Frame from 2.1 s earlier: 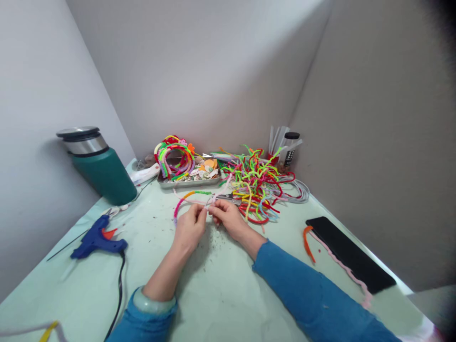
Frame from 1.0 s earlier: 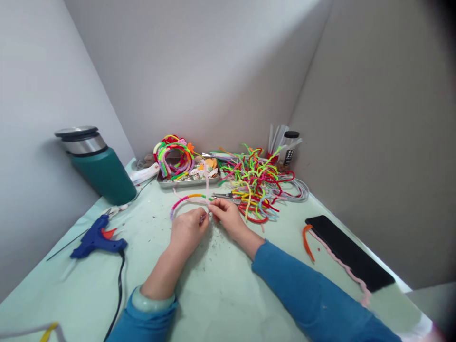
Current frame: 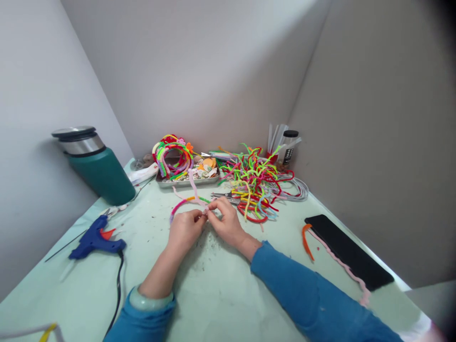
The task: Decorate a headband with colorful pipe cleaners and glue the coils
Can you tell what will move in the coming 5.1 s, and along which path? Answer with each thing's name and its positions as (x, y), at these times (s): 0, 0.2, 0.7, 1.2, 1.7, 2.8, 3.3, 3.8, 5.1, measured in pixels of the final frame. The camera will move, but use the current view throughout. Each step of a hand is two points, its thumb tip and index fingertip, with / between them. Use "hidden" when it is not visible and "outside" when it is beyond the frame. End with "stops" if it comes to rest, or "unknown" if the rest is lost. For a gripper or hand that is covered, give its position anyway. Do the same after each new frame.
pale pink pipe cleaner: (197, 195) (201, 194) (212, 191) (222, 196) (221, 197) (216, 198) (210, 200) (212, 197) (220, 210)
left hand: (205, 216)/(205, 222) (204, 212)/(204, 212) (205, 208)/(202, 211) (203, 208)/(202, 213) (206, 215)/(204, 220) (202, 212)/(204, 212) (198, 209)/(199, 211) unknown
right hand: (211, 212)/(208, 212) (211, 212)/(209, 211) (210, 210)/(211, 212) (214, 203)/(214, 206) (214, 205)/(211, 204) (212, 213)/(209, 213) (212, 218)/(209, 221) (214, 212)/(211, 215) (215, 208)/(209, 206)

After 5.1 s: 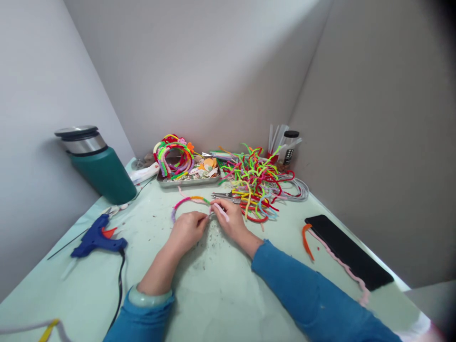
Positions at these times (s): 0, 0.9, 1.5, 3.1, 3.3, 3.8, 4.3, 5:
pale pink pipe cleaner: (220, 210) (221, 214) (219, 209) (207, 212) (209, 211) (212, 207) (210, 208) (216, 210)
left hand: (207, 219)/(208, 225) (203, 210)/(205, 210) (203, 209)/(200, 214) unknown
right hand: (215, 207)/(209, 206) (211, 211)/(206, 213) (212, 212)/(209, 213) (211, 216)/(211, 220) (213, 214)/(212, 217) (214, 209)/(211, 209) (212, 211)/(208, 211) (212, 212)/(209, 213)

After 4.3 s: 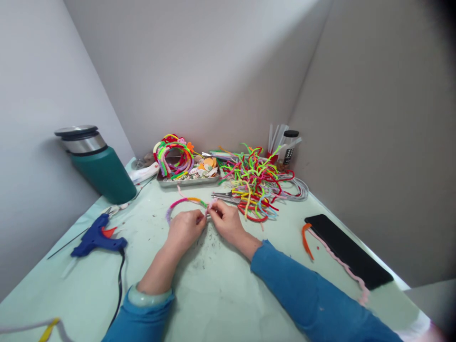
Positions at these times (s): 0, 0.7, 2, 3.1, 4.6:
pale pink pipe cleaner: (209, 208) (216, 209) (208, 215) (219, 210) (211, 214)
left hand: (204, 217)/(202, 224) (204, 213)/(201, 214) (202, 212)/(202, 210) (201, 208)/(201, 215) (200, 211)/(202, 210)
right hand: (212, 211)/(208, 210) (212, 212)/(209, 212) (210, 214)/(200, 206) (213, 211)/(210, 214) (207, 214)/(204, 216)

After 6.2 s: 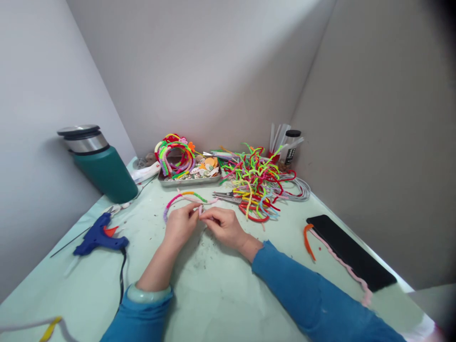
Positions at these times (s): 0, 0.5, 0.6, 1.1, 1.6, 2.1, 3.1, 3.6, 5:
multicolored headband: (176, 197) (175, 196) (175, 195) (177, 197) (191, 195) (195, 195) (194, 192) (193, 191) (181, 198)
pale pink pipe cleaner: (200, 211) (201, 210) (201, 210) (205, 208) (213, 209) (216, 207) (220, 203) (216, 206) (207, 209)
right hand: (205, 220)/(198, 219) (207, 218)/(201, 219) (207, 219)/(201, 219) (208, 214)/(206, 209) (215, 203)/(214, 205) (217, 199)/(216, 205) (221, 194)/(217, 199) (216, 199)/(214, 205) (213, 212)/(208, 211)

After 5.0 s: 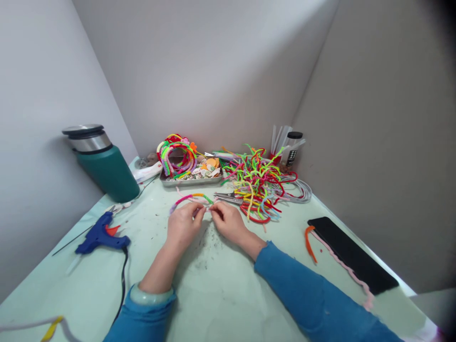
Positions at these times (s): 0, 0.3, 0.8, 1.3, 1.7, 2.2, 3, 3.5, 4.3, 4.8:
left hand: (204, 209)/(203, 208) (204, 211)/(204, 211) (205, 217)/(207, 218) (204, 211)/(205, 210) (204, 211)/(203, 212) (208, 218)/(206, 221) (205, 211)/(204, 210) stops

